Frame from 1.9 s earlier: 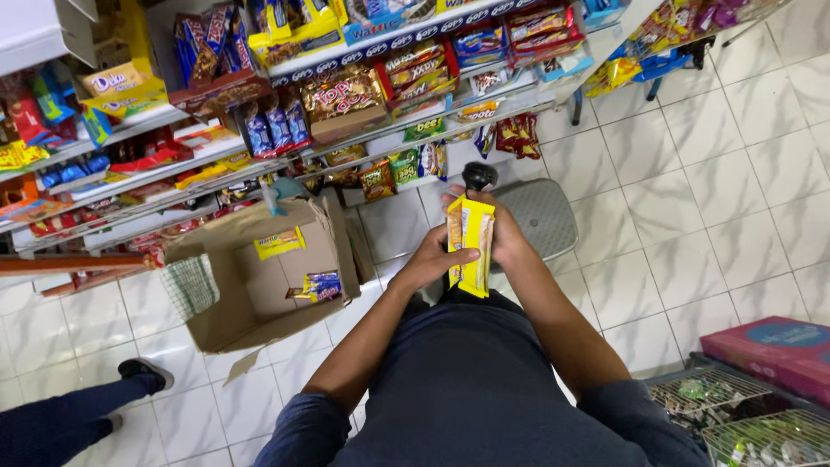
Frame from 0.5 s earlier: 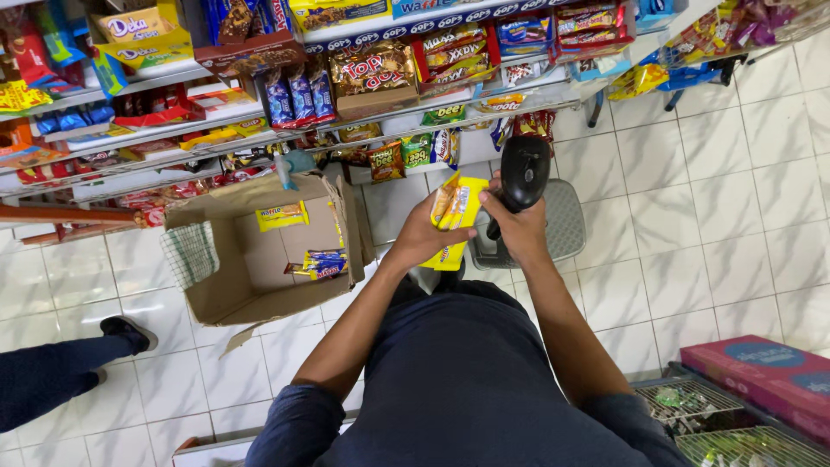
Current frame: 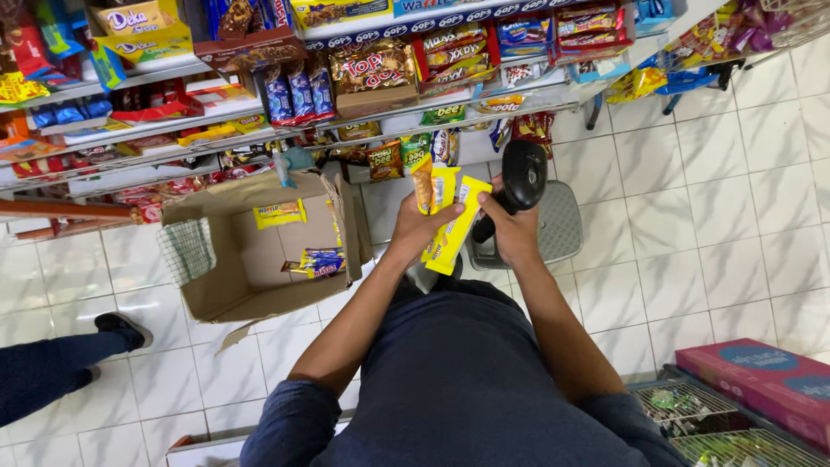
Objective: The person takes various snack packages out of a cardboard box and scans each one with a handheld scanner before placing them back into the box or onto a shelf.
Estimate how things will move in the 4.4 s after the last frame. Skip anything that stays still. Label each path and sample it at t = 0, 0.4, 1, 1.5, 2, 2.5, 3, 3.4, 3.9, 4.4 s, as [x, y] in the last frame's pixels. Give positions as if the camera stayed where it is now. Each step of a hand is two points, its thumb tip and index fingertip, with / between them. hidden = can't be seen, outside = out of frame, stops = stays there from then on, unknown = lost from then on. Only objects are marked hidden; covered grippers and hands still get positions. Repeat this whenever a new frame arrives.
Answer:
black handheld barcode scanner: [521, 179] [520, 177] [524, 175] [534, 170] [517, 208] [511, 201] [534, 180] [520, 180] [513, 189] [550, 184]
bunch of yellow waffle bars: [449, 215] [449, 215] [452, 218] [454, 214] [444, 210] [439, 211] [447, 211] [457, 206] [464, 215] [485, 209]
left hand: [460, 208]/[456, 191] [460, 203]/[455, 191] [468, 227]/[462, 199] [468, 232]/[459, 194] [457, 224]/[441, 198] [455, 220]/[445, 192] [452, 206]/[452, 199] [470, 211]/[470, 197] [480, 233]/[476, 203] [492, 229]/[492, 214]
right hand: [481, 196]/[494, 182] [482, 197]/[496, 181] [485, 194]/[501, 178] [496, 192]/[511, 178] [507, 240]/[505, 229] [495, 235]/[495, 222] [491, 198]/[505, 188] [485, 196]/[492, 184] [488, 206]/[496, 196] [512, 194]/[522, 185]

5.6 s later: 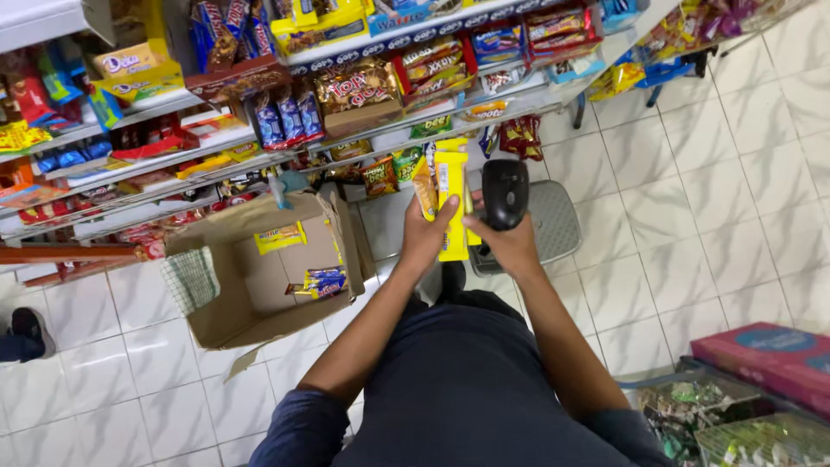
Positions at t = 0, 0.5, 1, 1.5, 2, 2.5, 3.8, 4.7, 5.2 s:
black handheld barcode scanner: [504, 195] [486, 192] [490, 189] [479, 194] [452, 226] [473, 208] [513, 212] [603, 130] outside
bunch of yellow waffle bars: [446, 196] [437, 194] [440, 194] [426, 195] [414, 203] [410, 221] [474, 201] [551, 104] outside
left hand: [456, 200]/[452, 183] [427, 197]/[425, 189] [436, 200]/[426, 189] [439, 201]/[414, 187] [422, 224]/[400, 198] [423, 216]/[403, 196] [477, 186]/[475, 173] [544, 110]/[538, 101] outside
right hand: [466, 220]/[475, 197] [453, 217]/[463, 205] [453, 215]/[465, 206] [454, 218]/[456, 202] [446, 259]/[460, 245] [452, 233]/[454, 221] [482, 231]/[491, 216] [568, 137]/[582, 122] outside

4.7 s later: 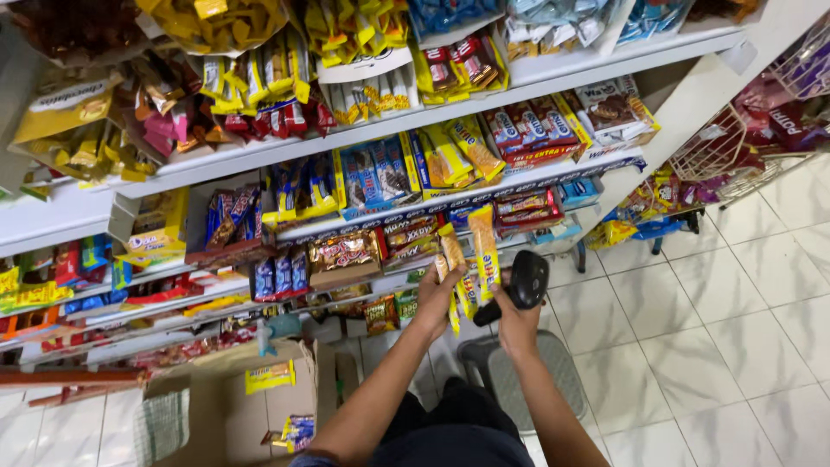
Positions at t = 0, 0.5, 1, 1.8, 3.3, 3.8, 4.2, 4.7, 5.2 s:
black handheld barcode scanner: [525, 282] [535, 154] [507, 123] [498, 166] [475, 142] [485, 139] [485, 164] [390, 302] [299, 377]
bunch of yellow waffle bars: [468, 263] [452, 180] [442, 160] [442, 165] [450, 120] [448, 116] [454, 117] [454, 117] hidden
left hand: [462, 268]/[460, 258] [440, 169]/[447, 168] [433, 148]/[432, 145] [442, 147]/[436, 142] [439, 134]/[432, 125] [438, 148]/[441, 140] [444, 162]/[438, 148] [373, 323]/[371, 318] [287, 430]/[278, 418]
right hand: [493, 288]/[507, 274] [503, 162]/[512, 165] [477, 127]/[495, 123] [471, 176]/[474, 165] [450, 154]/[456, 146] [456, 152]/[463, 143] [457, 172]/[462, 165] [382, 322]/[381, 310] [297, 397]/[299, 391]

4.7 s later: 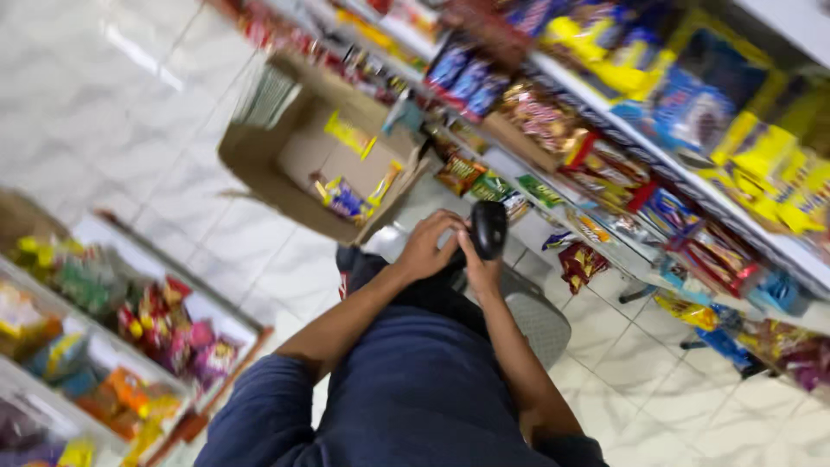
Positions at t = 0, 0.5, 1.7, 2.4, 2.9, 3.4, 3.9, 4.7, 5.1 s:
black handheld barcode scanner: [488, 231] [351, 183] [338, 192] [336, 187] [328, 187] [348, 174] [327, 165] [397, 288] [436, 361]
blue and yellow snack bar: [348, 196] [348, 196] [348, 196] [345, 211] [342, 222] [344, 208] [311, 192] [378, 223] [417, 276]
left hand: [463, 239]/[466, 232] [307, 214]/[308, 196] [285, 177]/[280, 177] [281, 167]/[277, 169] [281, 168]/[277, 171] [278, 171]/[276, 171] [278, 174]/[277, 156] [362, 230]/[365, 221] [406, 302]/[414, 285]
right hand: [464, 238]/[471, 226] [335, 196]/[339, 191] [341, 205]/[344, 192] [329, 201]/[339, 183] [317, 205]/[333, 190] [329, 187]/[342, 186] [305, 170]/[318, 167] [365, 268]/[375, 267] [406, 329]/[421, 329]

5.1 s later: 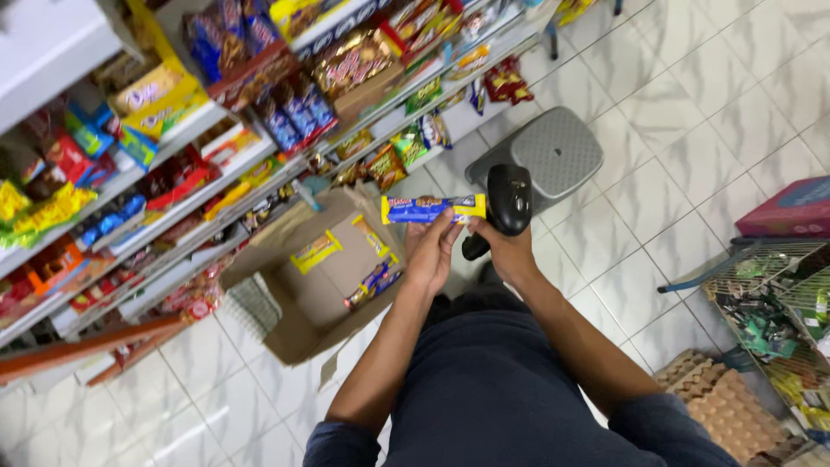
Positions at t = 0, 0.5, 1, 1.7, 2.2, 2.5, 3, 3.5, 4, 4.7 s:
black handheld barcode scanner: [507, 201] [548, 189] [575, 206] [566, 209] [527, 204] [524, 206] [569, 186] [575, 163] [557, 119] [460, 67]
blue and yellow snack bar: [433, 209] [477, 179] [501, 164] [490, 155] [466, 148] [472, 151] [503, 149] [520, 130] [481, 110] [377, 54]
left hand: [448, 211]/[436, 201] [490, 189]/[480, 169] [517, 188]/[510, 163] [501, 171]/[492, 152] [479, 159]/[465, 138] [486, 162]/[471, 141] [506, 173]/[497, 147] [516, 150]/[507, 125] [487, 127]/[462, 92] [398, 83]/[358, 65]
right hand: [472, 220]/[476, 207] [514, 201]/[523, 187] [533, 204]/[549, 199] [532, 212]/[538, 208] [500, 223]/[502, 220] [497, 223]/[500, 219] [537, 197]/[542, 188] [544, 175]/[550, 166] [517, 146]/[530, 124] [432, 97]/[438, 79]

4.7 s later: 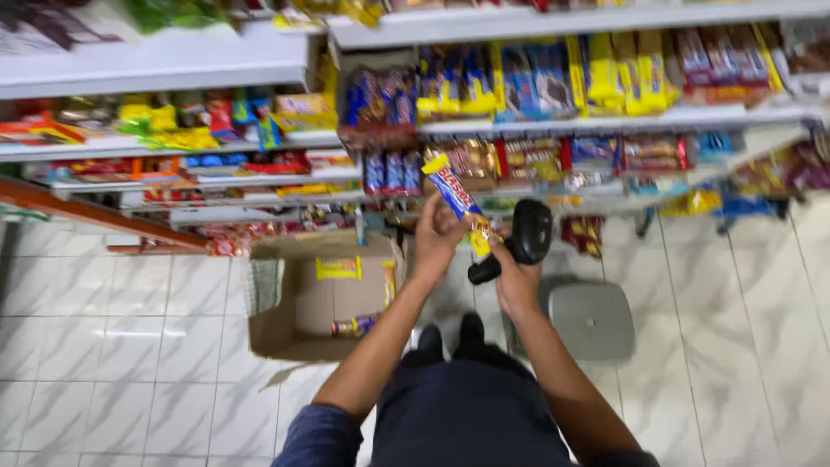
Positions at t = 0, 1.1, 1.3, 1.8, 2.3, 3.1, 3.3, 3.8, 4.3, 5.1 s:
black handheld barcode scanner: [528, 235] [480, 22] [475, 19] [433, 185] [325, 293] [298, 316] [297, 314] [297, 311] [284, 313] [293, 289]
blue and yellow snack bar: [458, 202] outside [415, 26] [415, 26] hidden hidden hidden hidden hidden hidden
bunch of blue and yellow snack bars: [358, 326] [358, 326] [358, 326] [358, 326] [358, 326] [361, 334] [362, 336] [365, 342] [387, 333] [363, 333]
left hand: [468, 223]/[446, 193] [434, 72]/[423, 35] [436, 73]/[421, 36] [402, 212]/[402, 207] [338, 329]/[313, 313] [295, 349]/[285, 323] [294, 348]/[284, 320] [293, 345]/[283, 317] [285, 334]/[276, 326] [298, 315]/[311, 307]
right hand: [492, 245]/[506, 233] [453, 39]/[466, 36] [453, 39]/[472, 21] [415, 202]/[416, 193] [327, 317]/[322, 314] [358, 334]/[353, 317] [358, 335]/[355, 322] [359, 342]/[358, 330] [343, 329]/[350, 328] [317, 315]/[322, 312]

